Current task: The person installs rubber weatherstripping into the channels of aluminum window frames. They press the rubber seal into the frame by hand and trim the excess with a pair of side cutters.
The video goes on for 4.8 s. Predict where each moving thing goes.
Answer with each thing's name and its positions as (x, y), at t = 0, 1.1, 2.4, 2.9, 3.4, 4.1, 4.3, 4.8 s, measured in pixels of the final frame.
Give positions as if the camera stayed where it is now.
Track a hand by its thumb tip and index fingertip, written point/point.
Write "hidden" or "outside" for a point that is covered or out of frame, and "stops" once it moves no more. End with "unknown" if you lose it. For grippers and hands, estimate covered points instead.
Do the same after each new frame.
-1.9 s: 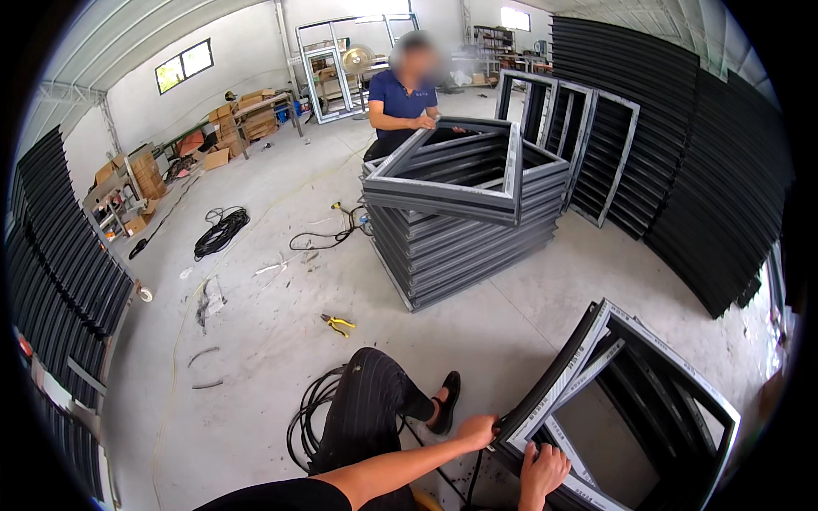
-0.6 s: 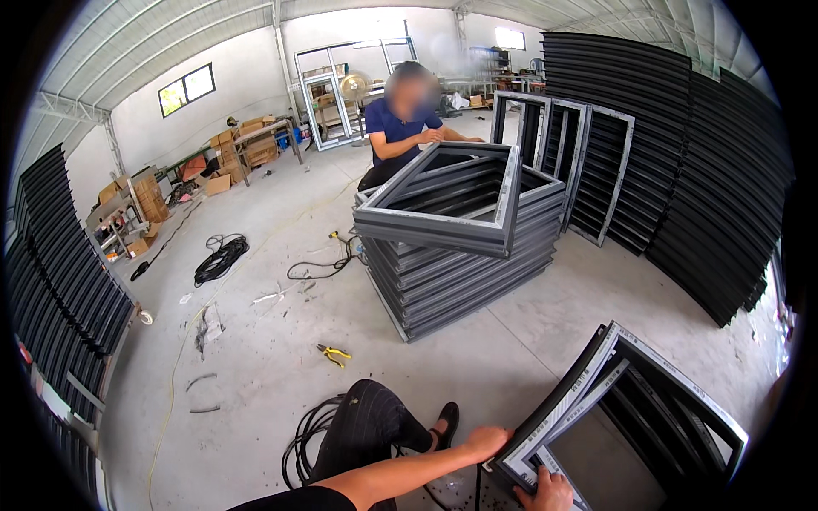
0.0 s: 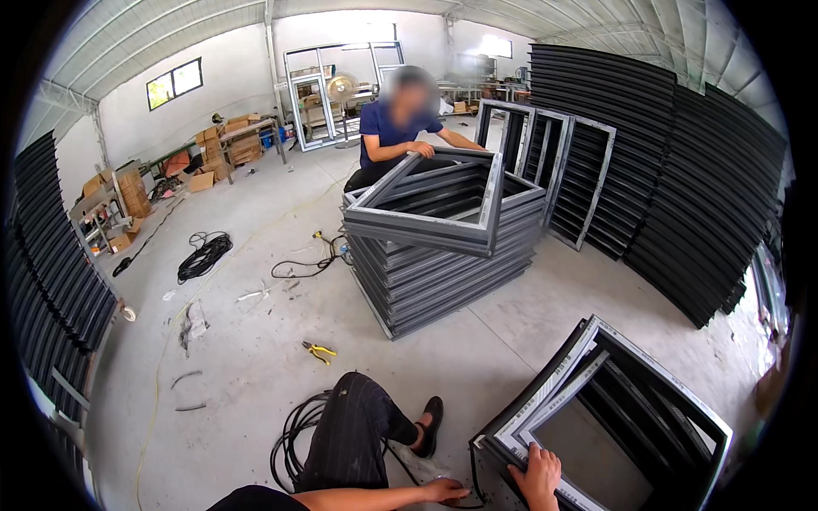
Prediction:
dark aluminum window frame with white film: (603, 428) (603, 450) (612, 443) (615, 444) (613, 446) (612, 446) (614, 448) (618, 443)
black rubber weatherstrip: (476, 485) (519, 496) (521, 480) (523, 480) (519, 482) (519, 484) (519, 488) (571, 506)
left hand: (470, 482)/(463, 489) (504, 476)/(505, 483) (473, 441)/(472, 451) (471, 437)/(472, 448) (470, 438)/(470, 443) (486, 456)/(483, 458) (500, 467)/(495, 471) (477, 440)/(475, 445)
right hand: (511, 470)/(535, 447) (536, 501)/(543, 495) (547, 501)/(551, 495) (549, 496)/(555, 490) (544, 502)/(547, 498) (536, 505)/(539, 502) (534, 508)/(538, 504) outside/(629, 506)

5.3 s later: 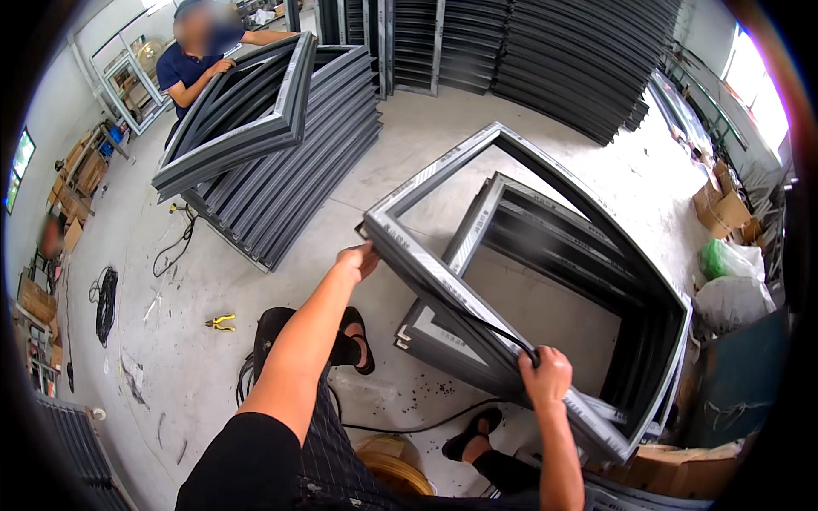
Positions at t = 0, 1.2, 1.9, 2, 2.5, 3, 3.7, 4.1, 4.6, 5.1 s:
dark aluminum window frame with white film: (534, 281) (524, 273) (525, 279) (527, 283) (530, 287) (534, 293) (533, 292) (534, 290) (538, 290) (536, 299)
black rubber weatherstrip: (492, 330) (520, 400) (516, 400) (516, 404) (494, 394) (468, 387) (512, 381) (519, 389) (521, 408) (509, 408)
left hand: (369, 241)/(373, 247) (377, 200)/(380, 210) (389, 216)/(391, 223) (395, 222)/(397, 229) (397, 237)/(401, 242) (397, 232)/(406, 238) (409, 246)/(409, 252) (428, 270)/(423, 270) (421, 265)/(414, 268) (437, 288)/(428, 282)
right hand: (526, 355)/(539, 356) (606, 473)/(611, 458) (603, 472)/(604, 461) (600, 474)/(604, 461) (592, 494)/(595, 493) outside (616, 473)/(604, 485) (613, 467)/(603, 472) (602, 472)/(600, 469) (592, 473)/(589, 472)

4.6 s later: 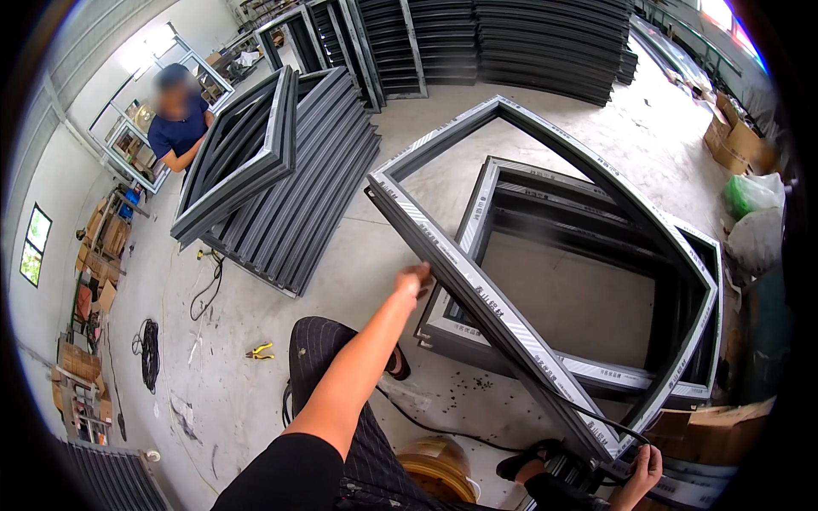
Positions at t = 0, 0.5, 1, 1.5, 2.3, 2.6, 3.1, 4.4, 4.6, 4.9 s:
black rubber weatherstrip: (550, 391) (539, 395) (546, 397) (569, 418) (569, 442) (563, 451) (545, 440) (548, 451) (549, 455) (555, 459)
left hand: (431, 264)/(426, 268) (449, 284)/(441, 279) (463, 304)/(440, 277) (479, 345)/(469, 339) (528, 374)/(529, 377) (514, 386)/(515, 387) (464, 315)/(472, 338) (511, 381)/(509, 385) (515, 388)/(513, 394) (525, 407)/(522, 413)
right hand: (646, 449)/(645, 445) (636, 451)/(634, 450) (618, 465)/(619, 464) (617, 467)/(626, 464) (598, 492)/(612, 487) (594, 494)/(602, 490) (594, 492)/(602, 488) (585, 498)/(589, 495) stops

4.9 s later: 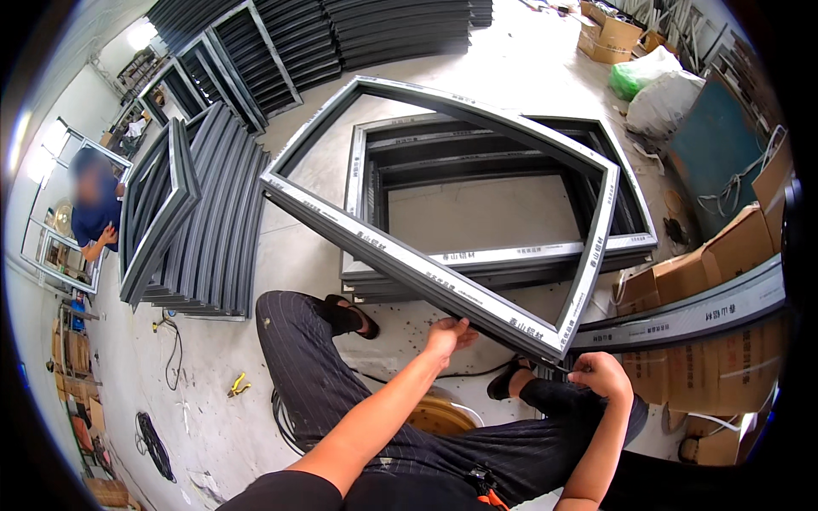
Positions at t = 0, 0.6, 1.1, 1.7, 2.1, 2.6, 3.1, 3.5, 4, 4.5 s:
dark aluminum window frame with white film: (450, 207) (450, 207) (450, 207) (450, 207) (450, 207) (450, 207) (450, 207) (450, 207) (452, 203) (475, 200)
black rubber weatherstrip: (518, 350) (501, 339) (494, 332) (523, 353) (514, 350) (520, 354) (523, 360) (523, 355) (455, 375) (455, 375)
left hand: (469, 319)/(470, 327) (406, 279)/(408, 288) (363, 256)/(396, 280) (489, 328)/(493, 335) (460, 312)/(464, 319) (486, 327)/(485, 335) (505, 340)/(503, 347) (489, 330)/(491, 334) (395, 248)/(375, 245) (412, 225)/(380, 202)
right hand: (574, 380)/(579, 373) (578, 378)/(583, 376) (579, 376)/(584, 375) (573, 381)/(579, 373) (573, 383)/(579, 372) (572, 385)/(577, 373) (570, 387)/(574, 375) (572, 380)/(578, 371) (528, 329)/(542, 301) (464, 336)/(488, 324)

